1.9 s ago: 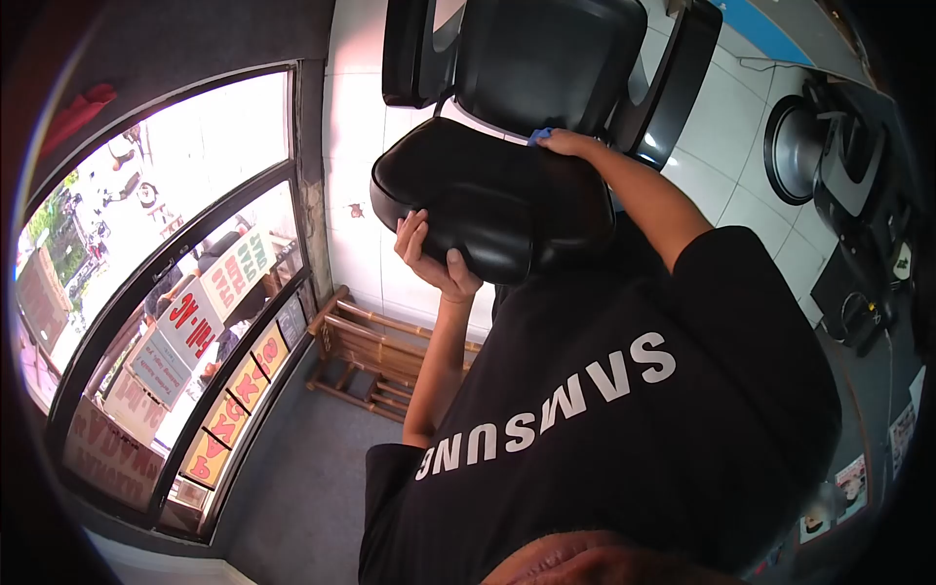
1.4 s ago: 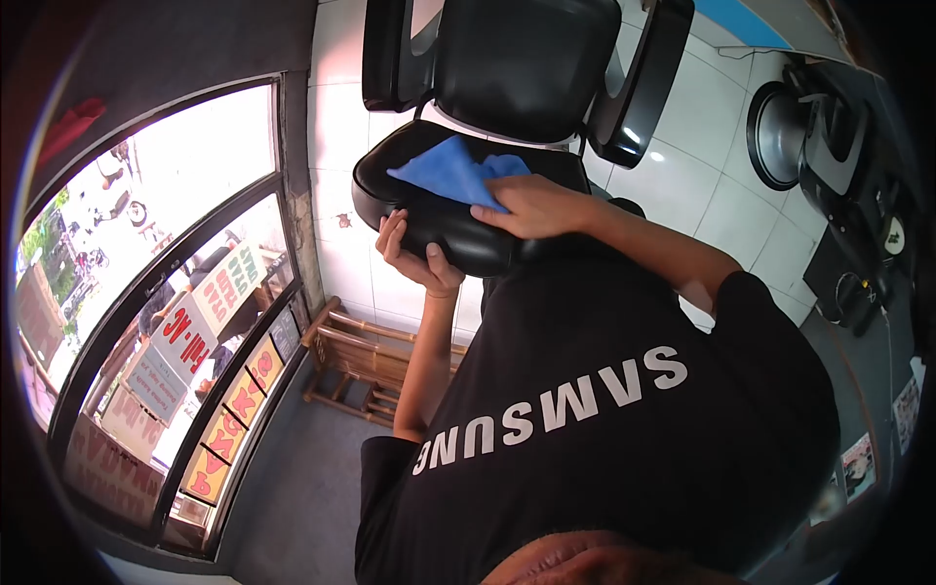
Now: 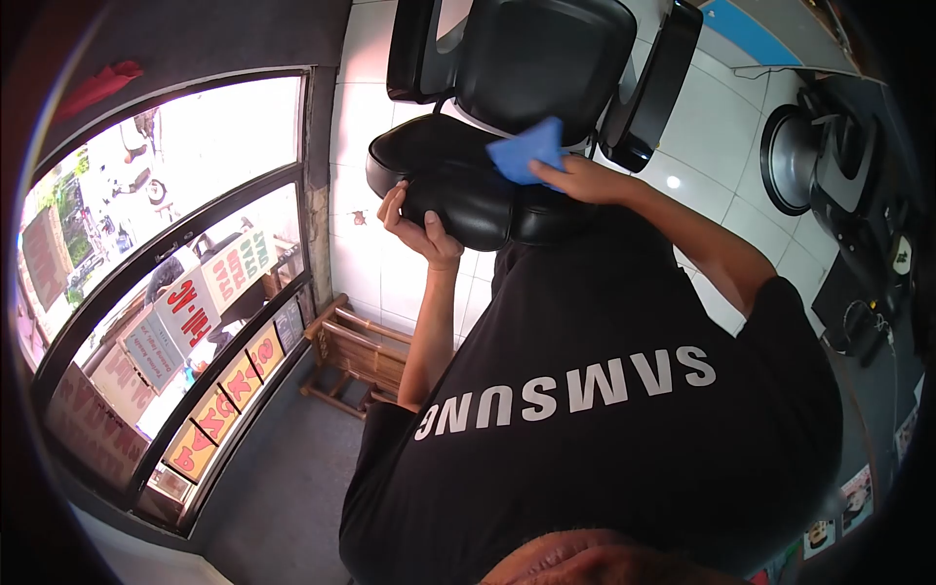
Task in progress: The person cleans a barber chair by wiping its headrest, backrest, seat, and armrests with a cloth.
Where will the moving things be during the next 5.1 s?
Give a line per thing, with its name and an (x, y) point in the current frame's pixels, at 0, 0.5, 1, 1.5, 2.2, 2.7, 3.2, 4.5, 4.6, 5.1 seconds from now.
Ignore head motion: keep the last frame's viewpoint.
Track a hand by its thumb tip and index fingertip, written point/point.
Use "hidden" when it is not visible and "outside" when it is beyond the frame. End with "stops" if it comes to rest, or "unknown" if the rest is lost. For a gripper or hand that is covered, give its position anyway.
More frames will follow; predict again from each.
blue cleaning cloth: (528, 154) (491, 149) (470, 140) (459, 129) (426, 133) (566, 125) (477, 154) (431, 149) (428, 161) (487, 137)
left hand: (431, 211)/(404, 191) (430, 211)/(405, 191) (432, 210)/(405, 191) (435, 207)/(407, 188) (434, 210)/(407, 192) (436, 213)/(414, 194) (436, 214)/(415, 195) (437, 216)/(411, 200) (435, 218)/(405, 204) (429, 223)/(397, 217)
right hand: (528, 165)/(530, 172) (504, 168)/(504, 169) (479, 161)/(479, 160) (468, 113)/(459, 128) (433, 159)/(434, 149) (552, 107)/(548, 113) (492, 170)/(500, 159) (441, 158)/(438, 156) (443, 174)/(432, 159) (493, 141)/(483, 133)

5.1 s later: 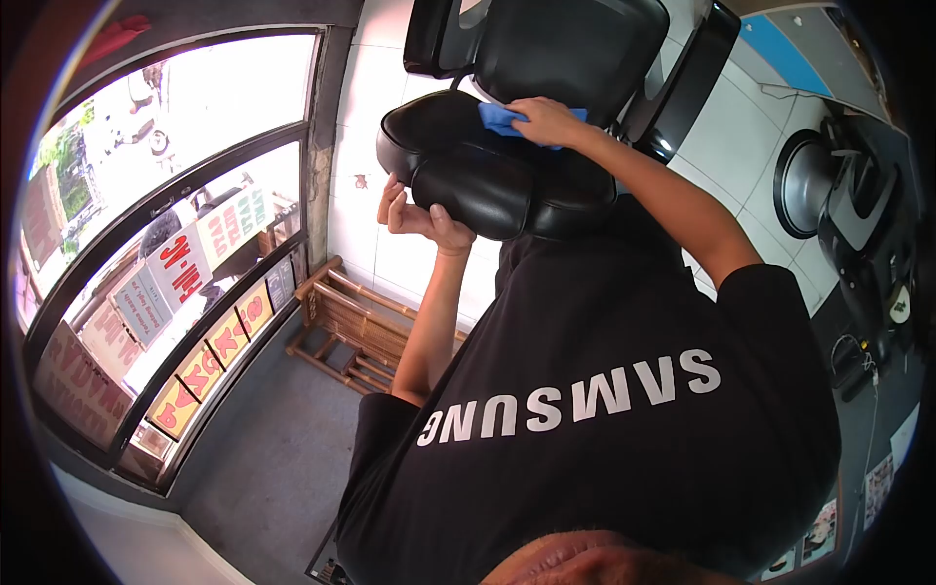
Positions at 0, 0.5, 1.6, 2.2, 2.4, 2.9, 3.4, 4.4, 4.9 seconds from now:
blue cleaning cloth: (505, 118) (472, 135) (558, 169) (594, 209) (612, 211) (602, 212) (556, 227) (499, 223) (512, 233)
left hand: (437, 204)/(403, 194) (439, 202)/(407, 191) (440, 200)/(411, 188) (442, 195)/(415, 180) (449, 185)/(424, 173) (465, 178)/(464, 169) (451, 185)/(462, 173) (396, 106)/(381, 89) (395, 107)/(378, 91)
right hand: (511, 124)/(501, 113) (497, 140)/(479, 131) (564, 189)/(542, 195) (625, 230)/(600, 227) (627, 234)/(608, 211) (600, 252)/(607, 217) (573, 267)/(557, 244) (505, 256)/(464, 240) (526, 262)/(482, 246)

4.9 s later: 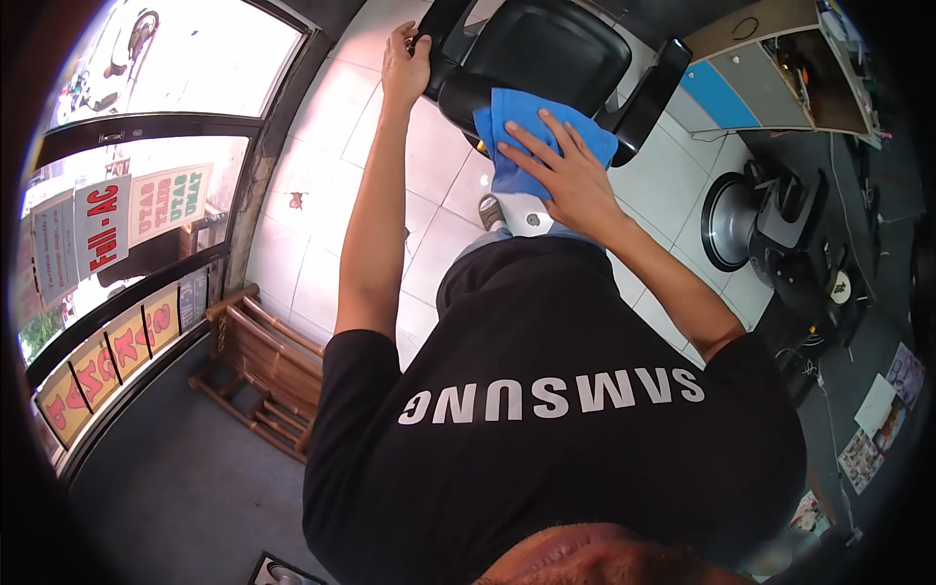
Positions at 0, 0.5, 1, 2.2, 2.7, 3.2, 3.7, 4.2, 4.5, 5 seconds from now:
blue cleaning cloth: (535, 140) (515, 130) (652, 150) (427, 81) (452, 37) (404, 83) (407, 96) (426, 77) (592, 58) (602, 156)
left hand: (427, 37)/(411, 24) (423, 36)/(407, 23) (426, 39)/(415, 28) (381, 48)/(382, 43) (492, 130)/(471, 104) (542, 117)/(533, 84) (530, 131)/(528, 105) (533, 141)/(541, 115) (528, 131)/(535, 102) (528, 101)/(528, 77)
right hand: (540, 183)/(505, 148) (529, 170)/(490, 144) (671, 148)/(652, 140) (434, 70)/(417, 54) (473, 53)/(457, 32) (403, 77)/(405, 72) (404, 84)/(411, 83) (429, 77)/(421, 76) (611, 34)/(602, 37) (610, 178)/(606, 148)

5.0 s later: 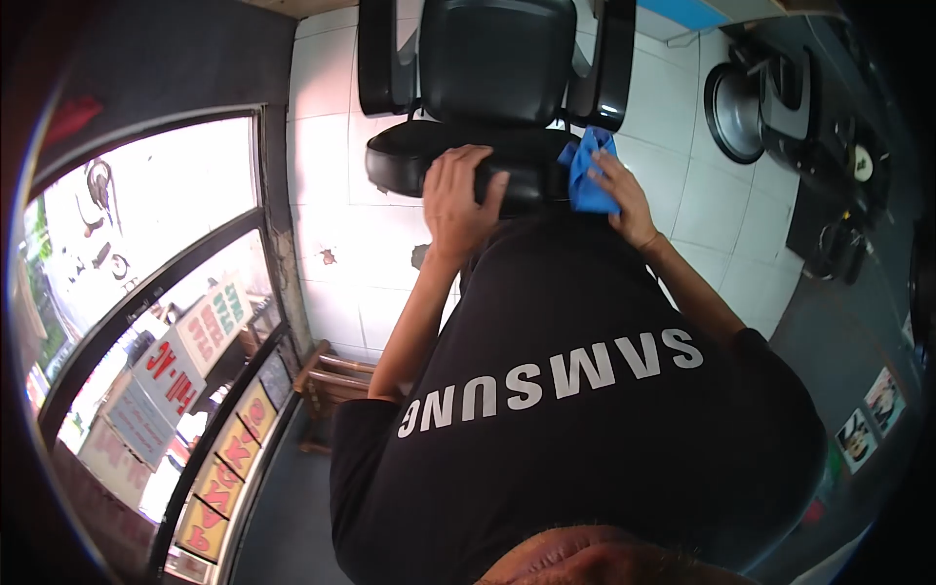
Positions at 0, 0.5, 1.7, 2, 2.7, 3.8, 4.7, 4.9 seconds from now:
blue cleaning cloth: (589, 171) (584, 143) (528, 120) (495, 120) (524, 117) (510, 109) (436, 110) (444, 130)
right hand: (604, 189)/(590, 163) (597, 160)/(590, 138) (541, 117)/(544, 123) (502, 134)/(506, 136) (518, 125)/(523, 127) (504, 127)/(509, 127) (448, 125)/(449, 133) (479, 129)/(455, 133)

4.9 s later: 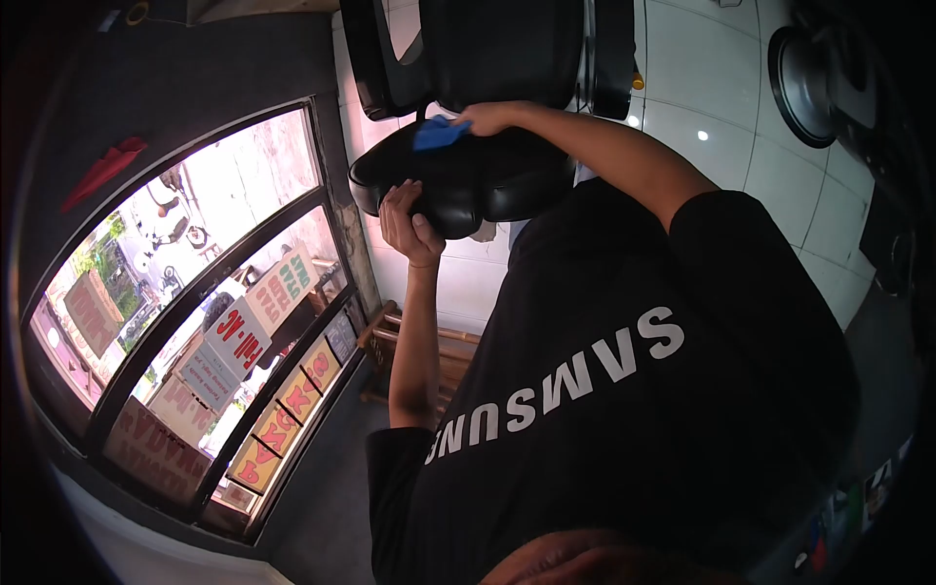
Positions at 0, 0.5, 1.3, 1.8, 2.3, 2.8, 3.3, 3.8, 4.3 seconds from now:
blue cleaning cloth: (439, 133) (508, 124) (485, 185) (592, 175) (509, 199) (578, 159) (555, 223) (532, 186) (578, 157)
left hand: (418, 210)/(418, 185) (418, 209)/(419, 187) (427, 202)/(424, 185) (456, 225)/(445, 169) (453, 219)/(457, 169) (453, 218)/(461, 175) (449, 215)/(459, 175) (447, 204)/(456, 170) (453, 203)/(460, 166)
right hand: (473, 128)/(452, 133) (529, 140)/(531, 133) (507, 228)/(458, 219) (594, 181)/(598, 165) (482, 223)/(478, 203) (580, 167)/(574, 150) (522, 235)/(557, 212) (521, 197)/(522, 173) (572, 163)/(563, 147)

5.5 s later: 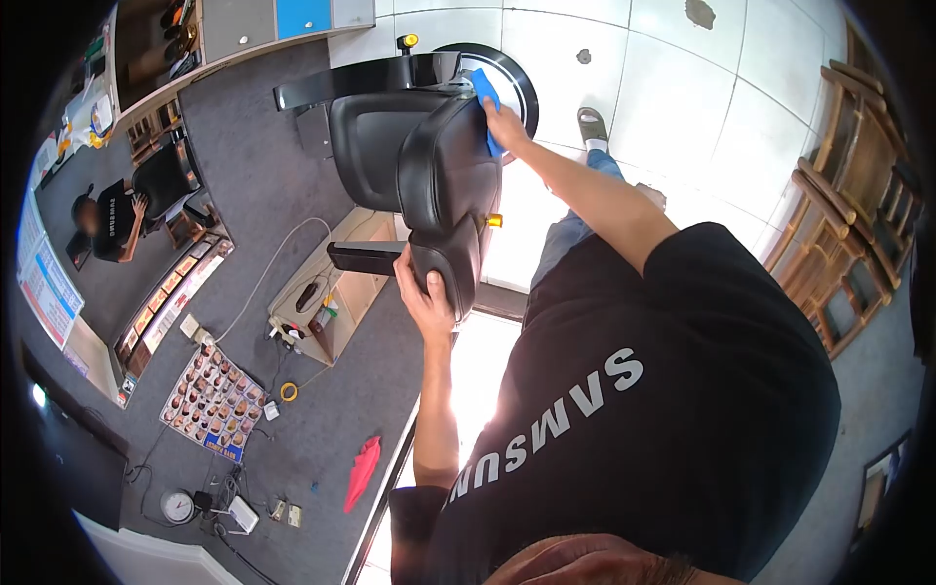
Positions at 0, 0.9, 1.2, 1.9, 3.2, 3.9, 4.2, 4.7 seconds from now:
blue cleaning cloth: (486, 99) (458, 105) (445, 184) (443, 151) (498, 189) (502, 168) (518, 170) (479, 86)
right hand: (485, 96)/(487, 113) (462, 121)/(475, 138) (458, 239)/(437, 203) (458, 186)/(445, 154) (516, 187)/(504, 185) (488, 156)/(488, 160) (508, 152)/(500, 159) (481, 100)/(482, 89)

